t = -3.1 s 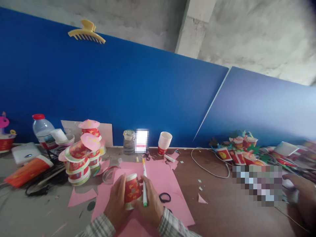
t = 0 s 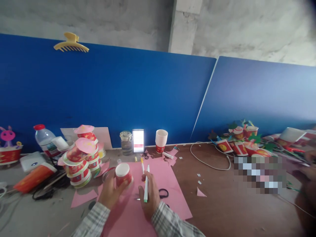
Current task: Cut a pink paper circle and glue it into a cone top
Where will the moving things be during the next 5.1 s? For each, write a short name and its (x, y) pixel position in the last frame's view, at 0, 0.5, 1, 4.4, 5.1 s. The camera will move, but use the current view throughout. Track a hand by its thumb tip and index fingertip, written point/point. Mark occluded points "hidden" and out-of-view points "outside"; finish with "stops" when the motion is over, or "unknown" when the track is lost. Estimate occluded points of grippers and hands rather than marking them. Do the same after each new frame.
short red paper cup with white base: (123, 175) (122, 153) (121, 156) stops
white marker with green end: (147, 186) (147, 185) (148, 183) (138, 189) (143, 170)
left hand: (127, 180)/(122, 169) (125, 158)/(118, 149) (122, 161)/(113, 147) (128, 180)/(130, 169) (121, 190)/(125, 183)
right hand: (142, 186)/(144, 173) (141, 186)/(144, 172) (141, 186)/(144, 173) (139, 191)/(137, 186) (140, 176)/(144, 163)

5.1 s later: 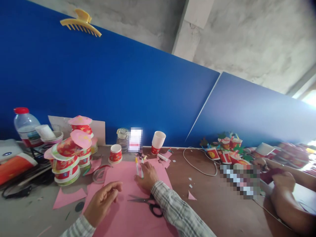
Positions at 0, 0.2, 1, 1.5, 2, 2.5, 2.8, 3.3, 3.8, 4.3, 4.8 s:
white marker with green end: (141, 170) (143, 167) (144, 159) (145, 153) (148, 154) stops
white pen with yellow cap: (137, 166) (137, 166) (137, 166) (137, 166) (137, 166) (138, 160) (140, 158) (141, 161) stops
black-handled scissors: (148, 201) (148, 201) (148, 201) (148, 201) (148, 201) (148, 201) (148, 201) (143, 199) (150, 207) (155, 205) (165, 176)
pink paper sheet: (133, 196) (133, 196) (133, 196) (133, 196) (133, 196) (133, 196) (133, 196) (133, 196) (132, 205) (127, 196) (139, 203)
left hand: (117, 191)/(120, 183) (119, 193)/(122, 185) (119, 196)/(123, 189) (120, 196)/(123, 189) (121, 196)/(124, 190) (121, 198)/(125, 192) (121, 197)/(124, 192) (106, 191)/(110, 182) (109, 193)/(113, 180) (101, 181)/(106, 173) (114, 191)/(115, 188)
right hand: (134, 176)/(138, 164) (137, 173)/(141, 163) (138, 168)/(141, 163) (141, 163)/(142, 154) (138, 167)/(140, 157) (137, 175)/(139, 170) (145, 167)/(146, 159) (141, 196)/(138, 186) (157, 214)/(149, 208) (164, 213)/(155, 205) (166, 185)/(163, 172)

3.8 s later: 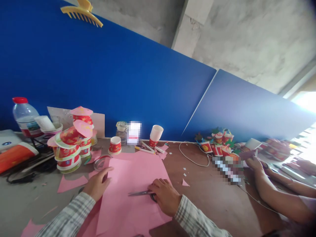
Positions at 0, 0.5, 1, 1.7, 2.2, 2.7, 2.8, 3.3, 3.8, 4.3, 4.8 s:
black-handled scissors: (148, 193) (153, 191) (163, 165) (138, 176) (138, 170) (141, 173) (141, 172) (141, 170) (153, 161) (141, 184) (148, 172)
pink paper sheet: (133, 186) (129, 175) (139, 184) (131, 193) (135, 194) (135, 194) (135, 194) (135, 194) (141, 187) (128, 196) (136, 196)
thin tape roll: (102, 163) (102, 163) (102, 163) (102, 163) (102, 163) (106, 163) (110, 160) (132, 183) (129, 191) (117, 168) (129, 190)
left hand: (110, 179)/(113, 169) (103, 167)/(107, 161) (115, 177)/(116, 175) (124, 198)/(128, 190) unknown
right hand: (155, 197)/(147, 192) (161, 196)/(153, 189) (163, 171)/(160, 161) (145, 180)/(137, 176) (143, 173)/(137, 168) (147, 177)/(140, 173) (147, 177)/(141, 173) (146, 176)/(142, 171) (156, 167)/(154, 161) (142, 191)/(142, 188) (152, 178)/(148, 173)

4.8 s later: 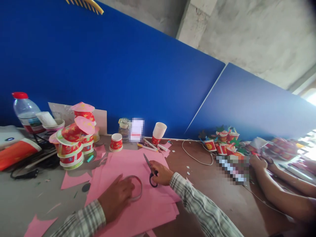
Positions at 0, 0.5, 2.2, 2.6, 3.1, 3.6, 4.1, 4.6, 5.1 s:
black-handled scissors: (151, 170) (161, 165) (138, 179) (150, 172) (142, 165) (149, 167) (158, 169) (156, 169) (156, 172)
pink paper sheet: (140, 194) (141, 189) (130, 195) (137, 191) (136, 190) (135, 189) (139, 191) (125, 192) (125, 192)
thin tape roll: (132, 188) (129, 184) (124, 175) (128, 181) (129, 180) (124, 168) (132, 185) stops
left hand: (131, 200)/(137, 193) (130, 193)/(134, 188) (125, 183)/(126, 180) (129, 189)/(133, 182) (129, 189)/(133, 183) (124, 179)/(125, 179) (132, 196)/(133, 193) (127, 207)/(132, 177) (118, 186)/(124, 173)
right hand: (155, 175)/(151, 171) (159, 171)/(160, 172) (136, 180)/(133, 181) (148, 175)/(142, 169) (141, 168)/(137, 165) unknown

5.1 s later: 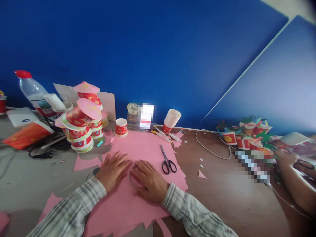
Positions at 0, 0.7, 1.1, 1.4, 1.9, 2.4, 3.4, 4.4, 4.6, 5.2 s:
thin tape roll: (139, 176) (139, 182) (139, 182) (139, 183) (138, 183) stops
right hand: (133, 193)/(130, 172) (133, 196)/(130, 179) (131, 197)/(130, 178) (135, 196)/(133, 173) (135, 196)/(133, 174) (136, 196)/(133, 177) (136, 198)/(133, 182) (135, 198)/(133, 172) stops

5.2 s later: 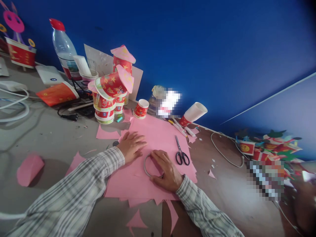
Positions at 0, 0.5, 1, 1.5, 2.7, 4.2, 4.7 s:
left hand: (142, 155)/(147, 143) (142, 154)/(147, 143) (142, 154)/(147, 143) (141, 154)/(147, 143) (142, 154)/(147, 143) (148, 171)/(161, 151) (155, 177)/(165, 166)

